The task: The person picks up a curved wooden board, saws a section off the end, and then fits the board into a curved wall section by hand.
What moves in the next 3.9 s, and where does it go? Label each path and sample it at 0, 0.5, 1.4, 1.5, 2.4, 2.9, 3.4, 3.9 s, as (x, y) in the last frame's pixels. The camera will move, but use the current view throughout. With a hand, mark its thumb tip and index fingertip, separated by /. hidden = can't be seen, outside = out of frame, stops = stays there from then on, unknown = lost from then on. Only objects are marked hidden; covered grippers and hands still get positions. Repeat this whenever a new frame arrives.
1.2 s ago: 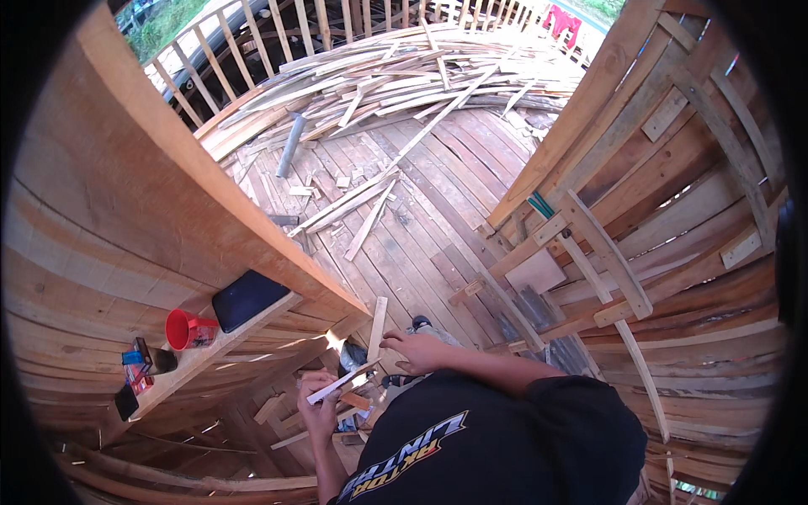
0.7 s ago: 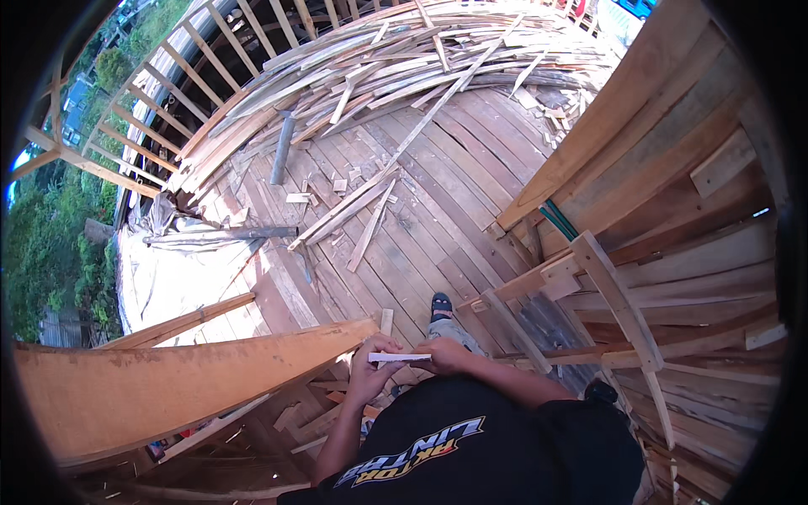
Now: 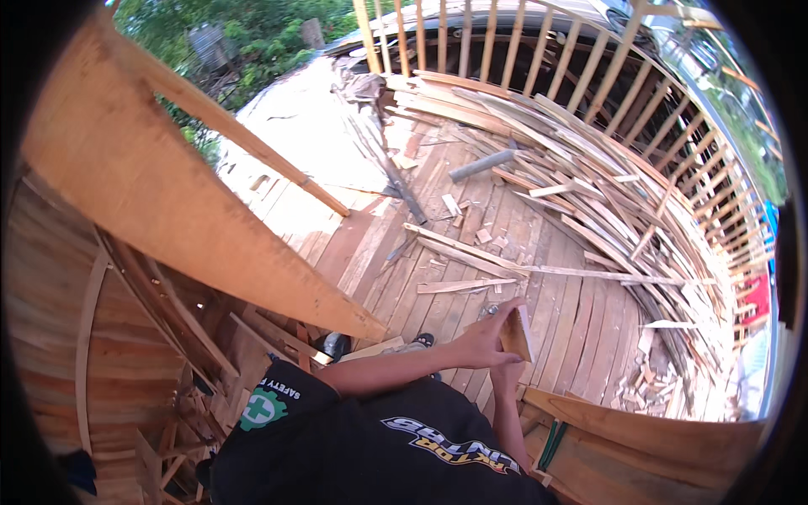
short flat wooden board: (516, 336) (552, 305) (689, 227) (704, 220) (744, 294) (740, 360) (730, 424) (708, 463)
left hand: (516, 360)/(519, 300) (565, 325)/(575, 271) (683, 217)/(698, 223) (705, 200)/(714, 212) (757, 275)/(755, 301) (751, 366)/(737, 384) (735, 442)/(719, 454) (696, 486)/(690, 482)
right hand: (497, 341)/(500, 338) (531, 323)/(544, 315) (536, 370)/(530, 374) (559, 368)/(554, 371) (625, 367)/(618, 371) (631, 384)/(625, 386) (716, 453)/(712, 460) (697, 489)/(693, 487)

